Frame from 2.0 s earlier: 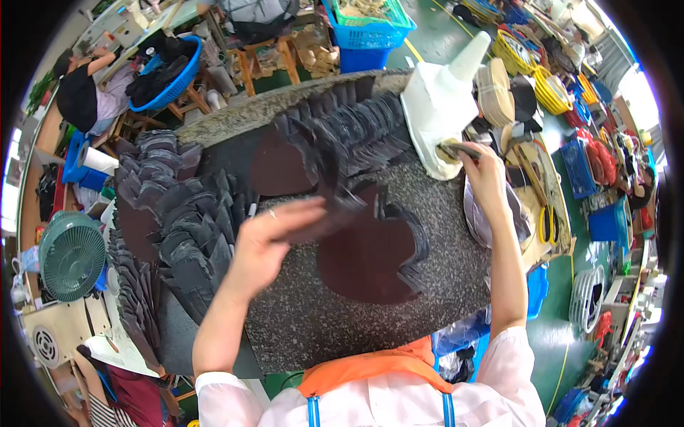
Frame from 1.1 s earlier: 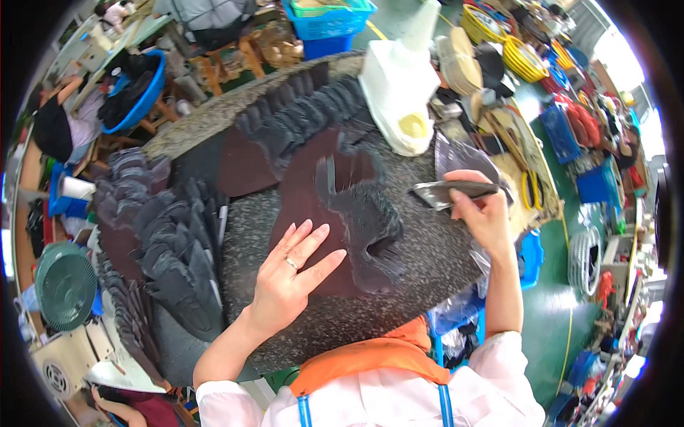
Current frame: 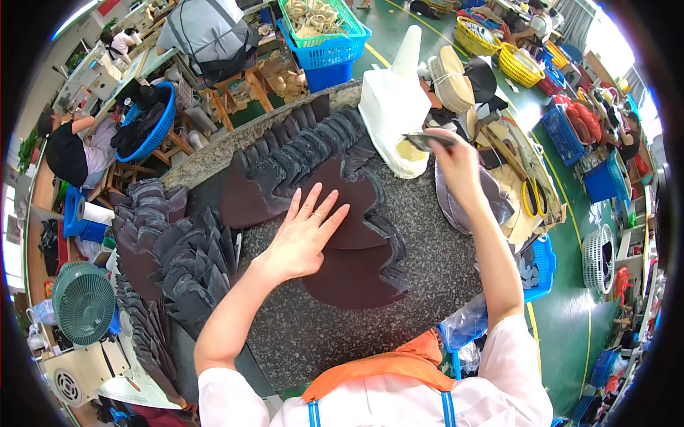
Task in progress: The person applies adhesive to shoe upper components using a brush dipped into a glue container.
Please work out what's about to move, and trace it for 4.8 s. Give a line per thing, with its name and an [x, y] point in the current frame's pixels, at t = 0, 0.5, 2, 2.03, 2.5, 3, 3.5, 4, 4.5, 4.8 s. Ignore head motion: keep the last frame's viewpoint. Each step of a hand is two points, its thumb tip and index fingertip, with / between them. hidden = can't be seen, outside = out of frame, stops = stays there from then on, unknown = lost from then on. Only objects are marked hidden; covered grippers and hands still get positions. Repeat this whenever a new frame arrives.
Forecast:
glue brush: [430, 141] [409, 138] [412, 293] [429, 296] [417, 147] [438, 150] [387, 263] [353, 196] [465, 210] [416, 146]
maroon shoe upper piece: [342, 207] [346, 259] [337, 258] [337, 257] [235, 202] [233, 198] [236, 210] [236, 210] [236, 210] hidden
maroon shoe upper piece: hidden hidden hidden hidden [346, 257] [346, 257] [346, 257] [346, 257] [339, 250] [226, 199]
left hand: [311, 247]/[337, 208] [340, 310]/[357, 288] [353, 309]/[351, 279] [352, 308]/[351, 278] [230, 242]/[235, 213] [233, 232]/[245, 202] [351, 310]/[357, 279] [357, 310]/[359, 280] [335, 278]/[341, 258] [214, 235]/[219, 210]
right hand: [433, 143]/[431, 133] [409, 146]/[408, 139] [417, 291]/[421, 280] [427, 296]/[431, 288] [418, 153]/[418, 146] [442, 160]/[440, 142] [402, 280]/[383, 266] [361, 211]/[355, 196] [455, 212]/[458, 197] [415, 151]/[414, 143]

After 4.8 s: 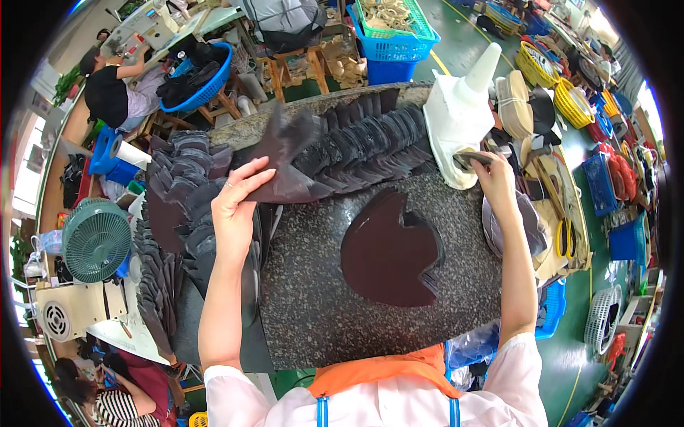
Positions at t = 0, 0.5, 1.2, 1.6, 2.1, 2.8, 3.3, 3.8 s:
glue brush: [472, 159] [507, 177] [452, 218] [431, 223] [491, 180] [474, 166] [475, 164] [481, 162]
maroon shoe upper piece: [280, 165] [265, 177] [265, 177] [265, 177] [265, 177] [265, 177] [265, 177] hidden
maroon shoe upper piece: [385, 251] [385, 251] [385, 251] [385, 251] [385, 251] [380, 245] [359, 208] [262, 173]
left hand: [259, 199]/[271, 174] [310, 240]/[328, 200] [375, 305]/[388, 278] [376, 305]/[384, 277] [376, 304]/[388, 269] [378, 295]/[391, 264] [339, 220]/[348, 201] [250, 199]/[266, 178]
right hand: [471, 164]/[471, 156] [503, 182]/[506, 164] [446, 237]/[443, 226] [431, 232]/[429, 208] [494, 193]/[496, 180] [482, 173]/[478, 160] stops

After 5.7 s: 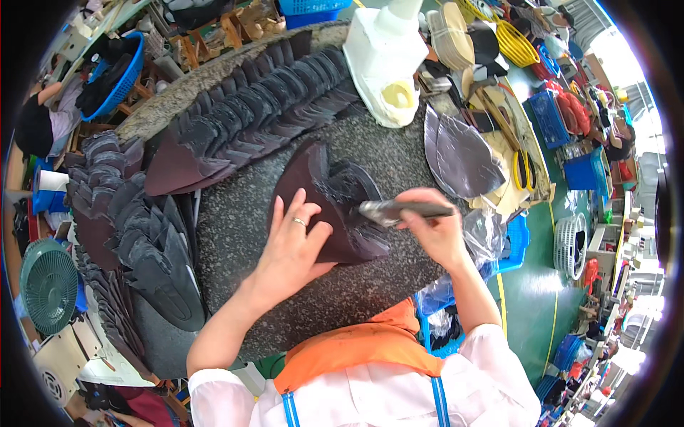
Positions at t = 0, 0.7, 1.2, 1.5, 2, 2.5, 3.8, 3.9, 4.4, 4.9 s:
glue brush: [402, 210] [410, 99] [439, 107] [379, 180] [373, 146] [385, 223] [405, 217] [407, 195] [410, 96] [425, 100]
maroon shoe upper piece: [318, 207] [180, 147] [155, 169] [155, 169] [155, 169] [155, 169] [155, 169] [155, 169] hidden hidden
maroon shoe upper piece: hidden [318, 209] [318, 209] [318, 209] [318, 209] [318, 209] [309, 204] [306, 205] [152, 163] [148, 168]
left hand: [324, 264]/[324, 236] [169, 187]/[176, 158] [218, 219]/[222, 170] [328, 272]/[335, 232] [325, 269]/[329, 232] [329, 266]/[333, 231] [296, 258]/[328, 246] [292, 258]/[324, 247] [144, 195]/[159, 177] [154, 205]/[166, 179]
right hand: [407, 217]/[403, 205] [413, 103]/[411, 95] [443, 118]/[442, 102] [384, 186]/[373, 174] [373, 161]/[369, 152] [383, 229]/[384, 208] [410, 219]/[400, 203] [408, 203]/[399, 184] [414, 101]/[410, 91] [430, 105]/[428, 89]

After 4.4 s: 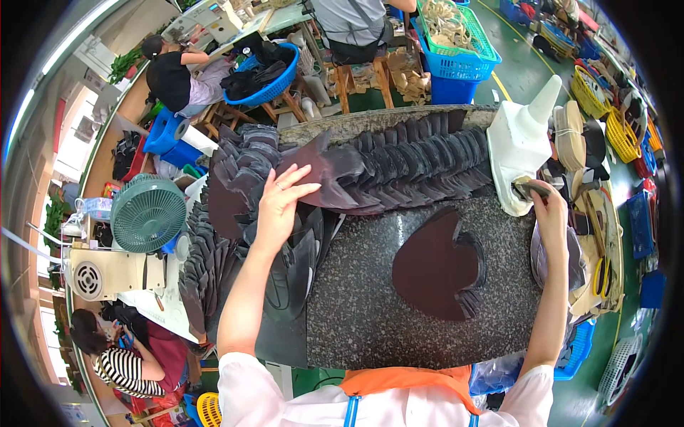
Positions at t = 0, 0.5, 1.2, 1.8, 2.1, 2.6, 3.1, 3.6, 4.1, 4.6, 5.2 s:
glue brush: [531, 189] [542, 196] [483, 282] [476, 289] [513, 288] [533, 184] [536, 193] [542, 195] [472, 257] [475, 244] [510, 318]
maroon shoe upper piece: [315, 174] [306, 175] [298, 180] [298, 180] [298, 180] [298, 180] hidden hidden hidden hidden hidden
maroon shoe upper piece: [434, 267] [434, 267] [434, 267] [434, 267] [434, 267] [434, 257] [333, 167] [292, 175] stops
left hand: [299, 196]/[319, 188] [300, 207]/[318, 191] [420, 316]/[435, 288] [427, 316]/[438, 287] [424, 314]/[435, 285] [427, 314]/[438, 286] [306, 187]/[327, 174] [275, 195]/[295, 190] [420, 315]/[440, 292] [422, 314]/[437, 289] [426, 312]/[438, 284]
right hand: [533, 195]/[532, 184] [544, 201]/[546, 186] [489, 288]/[485, 272] [473, 290]/[480, 273] [508, 287]/[514, 274] [528, 187]/[530, 175] [536, 196]/[536, 186] [542, 202]/[544, 186] [485, 278]/[475, 257] [478, 241]/[475, 232] [503, 313]/[513, 306]

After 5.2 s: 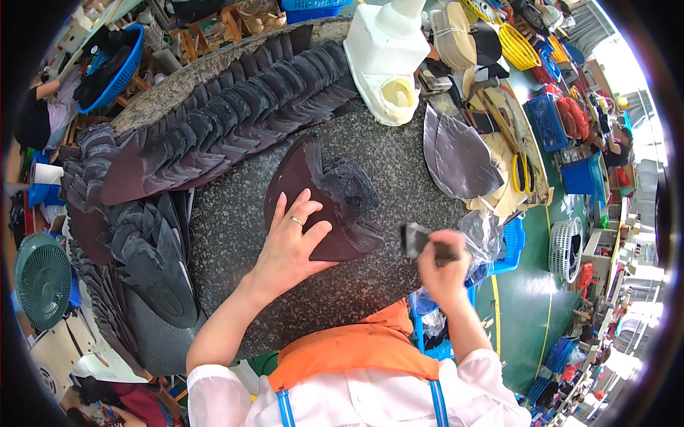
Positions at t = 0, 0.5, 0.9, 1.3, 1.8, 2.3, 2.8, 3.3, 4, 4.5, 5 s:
glue brush: [427, 243] [362, 156] [416, 96] [414, 98] [414, 95] [361, 203] [337, 156] [423, 239] [410, 97] [430, 102] [448, 111]
maroon shoe upper piece: [312, 203] [313, 204] [285, 150] [300, 33] [304, 37] [304, 37] [304, 37] [304, 37] hidden hidden hidden
maroon shoe upper piece: hidden hidden [318, 203] [318, 203] [318, 203] [318, 203] [318, 203] [318, 203] [278, 29] [285, 43] [285, 43]
left hand: [327, 262]/[327, 229] [326, 262]/[325, 233] [265, 180]/[276, 153] [297, 66]/[321, 57] [330, 259]/[351, 215] [325, 265]/[330, 230] [327, 266]/[327, 233] [321, 256]/[323, 227] [268, 77]/[301, 65] [323, 264]/[342, 214] [318, 261]/[336, 235]
right hand: [418, 240]/[427, 230] [357, 160]/[348, 142] [421, 101]/[421, 92] [417, 103]/[417, 95] [421, 105]/[419, 88] [382, 223]/[364, 208] [346, 160]/[339, 145] [415, 232]/[424, 221] [409, 102]/[409, 96] [427, 107]/[427, 100] [445, 117]/[448, 96]

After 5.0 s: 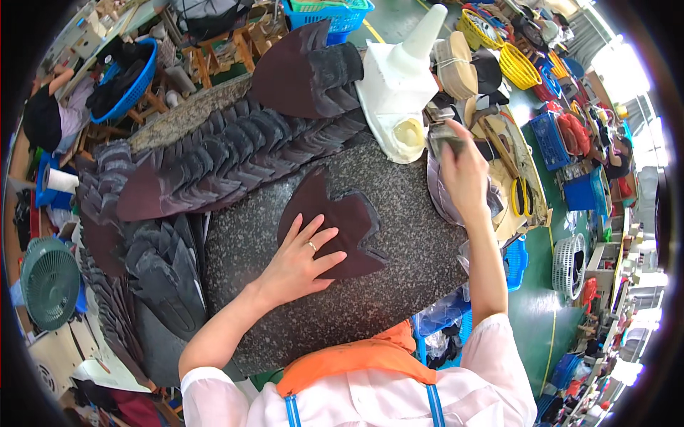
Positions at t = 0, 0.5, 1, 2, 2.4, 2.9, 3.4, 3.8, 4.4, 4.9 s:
glue brush: [446, 142] [380, 256] [357, 186] [415, 135] [452, 156] [375, 251] [331, 172] [430, 202] [359, 198] [397, 263]
maroon shoe upper piece: [326, 227] [326, 227] [326, 227] [287, 90] [278, 76] stops
left hand: [325, 283]/[342, 259] [325, 280]/[334, 260] [327, 283]/[333, 262] [271, 137]/[298, 126] [304, 199]/[334, 156] [324, 282]/[332, 255] [326, 283]/[333, 256] [325, 279]/[330, 255] stops
right hand: [443, 148]/[446, 128] [394, 247]/[379, 235] [365, 195]/[355, 174] [417, 147]/[416, 134] [446, 163]/[450, 138] [387, 243]/[373, 231] [340, 186]/[333, 172] [427, 200]/[423, 184] [363, 201]/[356, 190] [396, 263]/[397, 250]

